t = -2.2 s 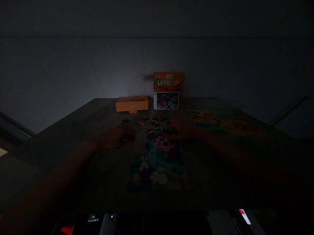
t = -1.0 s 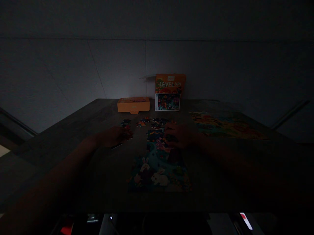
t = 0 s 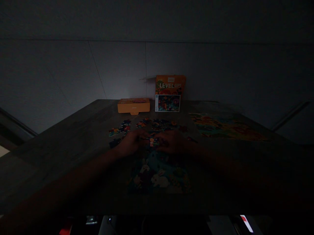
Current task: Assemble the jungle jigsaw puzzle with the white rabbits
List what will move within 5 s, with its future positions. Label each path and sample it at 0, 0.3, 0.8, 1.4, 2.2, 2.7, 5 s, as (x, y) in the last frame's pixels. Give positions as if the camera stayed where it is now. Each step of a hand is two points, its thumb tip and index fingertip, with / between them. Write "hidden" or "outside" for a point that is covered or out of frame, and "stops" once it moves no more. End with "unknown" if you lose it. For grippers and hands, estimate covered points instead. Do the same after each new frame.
orange-striped dark puzzle piece: (153, 141) (144, 134) (137, 126) hidden hidden hidden hidden
left hand: (149, 142)/(149, 140) (141, 133)/(140, 134) (133, 126)/(133, 127) (142, 145)/(144, 142) (142, 145)/(146, 142) (141, 145)/(145, 141) (143, 144)/(148, 142)
right hand: (157, 151)/(153, 138) (158, 145)/(155, 134) (158, 144)/(153, 136) (157, 148)/(151, 142) stops

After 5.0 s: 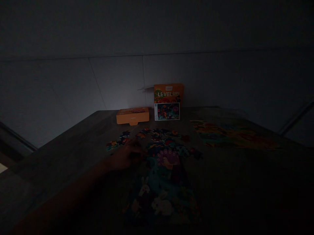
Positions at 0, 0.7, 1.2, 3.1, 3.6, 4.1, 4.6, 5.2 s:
left hand: (141, 158)/(147, 156) (142, 158)/(147, 157) (141, 157)/(145, 152) (128, 141)/(121, 147) (129, 140)/(127, 140) (137, 156)/(140, 150) stops

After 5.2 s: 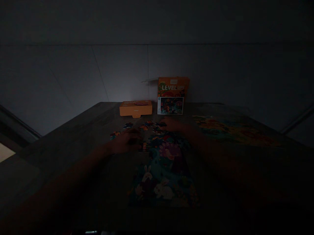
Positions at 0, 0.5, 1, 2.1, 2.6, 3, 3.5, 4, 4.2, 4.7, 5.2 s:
teal spotted puzzle piece: hidden hidden hidden hidden hidden hidden (172, 134) (171, 136) (173, 130) (178, 139) hidden
dark puzzle piece with red patch: hidden (169, 118) (167, 138) (161, 140) stops
right hand: (160, 129)/(159, 126) (167, 123)/(164, 120) (172, 140)/(172, 134) unknown

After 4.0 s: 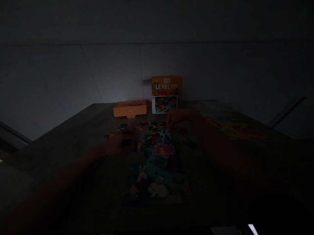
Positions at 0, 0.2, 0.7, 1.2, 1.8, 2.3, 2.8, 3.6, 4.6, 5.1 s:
teal spotted puzzle piece: (166, 135) (167, 128) (172, 137) hidden hidden hidden hidden hidden hidden hidden
bright blue puzzle piece: hidden hidden hidden hidden hidden (166, 132) (145, 129) (138, 134) (139, 135) (140, 136)
left hand: (135, 147)/(138, 141) (135, 147)/(138, 141) (134, 147)/(138, 141) (135, 147)/(138, 141) (135, 147)/(138, 141) (135, 147)/(138, 141) (136, 142)/(138, 128) (134, 136)/(133, 136) stops
right hand: (169, 131)/(169, 130) (170, 124)/(172, 125) (173, 135)/(176, 133) (173, 139)/(179, 134) (171, 147)/(174, 136) (170, 136)/(172, 131) (148, 129)/(149, 131) (139, 132)/(137, 130) (144, 134)/(142, 133) (145, 136)/(141, 133)

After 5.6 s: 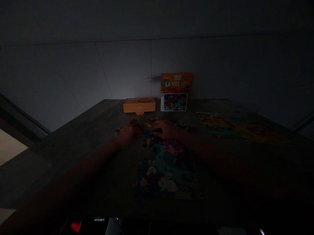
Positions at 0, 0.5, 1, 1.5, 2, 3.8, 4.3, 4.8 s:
teal and orange puzzle piece: (119, 131) (119, 131) (119, 131) (119, 131) (119, 131) (120, 131) (126, 130) (131, 130)
left hand: (143, 136)/(143, 137) (143, 136)/(144, 135) (145, 139)/(149, 140) (145, 139)/(150, 140) (144, 138)/(147, 139) (124, 134)/(116, 134) (127, 126)/(126, 125) (133, 125)/(132, 125)
right hand: (154, 134)/(151, 132) (153, 134)/(151, 132) (153, 134)/(152, 132) (154, 133)/(150, 130) (160, 124)/(157, 125) (181, 122)/(179, 121) (181, 122)/(179, 120) (187, 123)/(187, 123)

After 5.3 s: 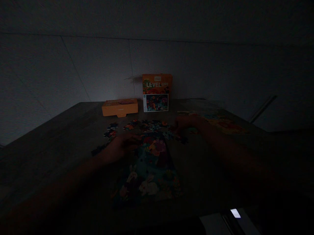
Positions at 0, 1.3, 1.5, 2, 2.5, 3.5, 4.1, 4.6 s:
navy edge puzzle piece: (98, 151) (98, 151) (98, 151) (99, 153) (117, 143) hidden hidden hidden
right hand: (175, 133)/(178, 130) (161, 124)/(167, 126) (161, 126)/(166, 125) (162, 126)/(167, 125) (162, 126)/(167, 125) (164, 120)/(164, 119) (159, 130)/(160, 130) (157, 133)/(155, 132)

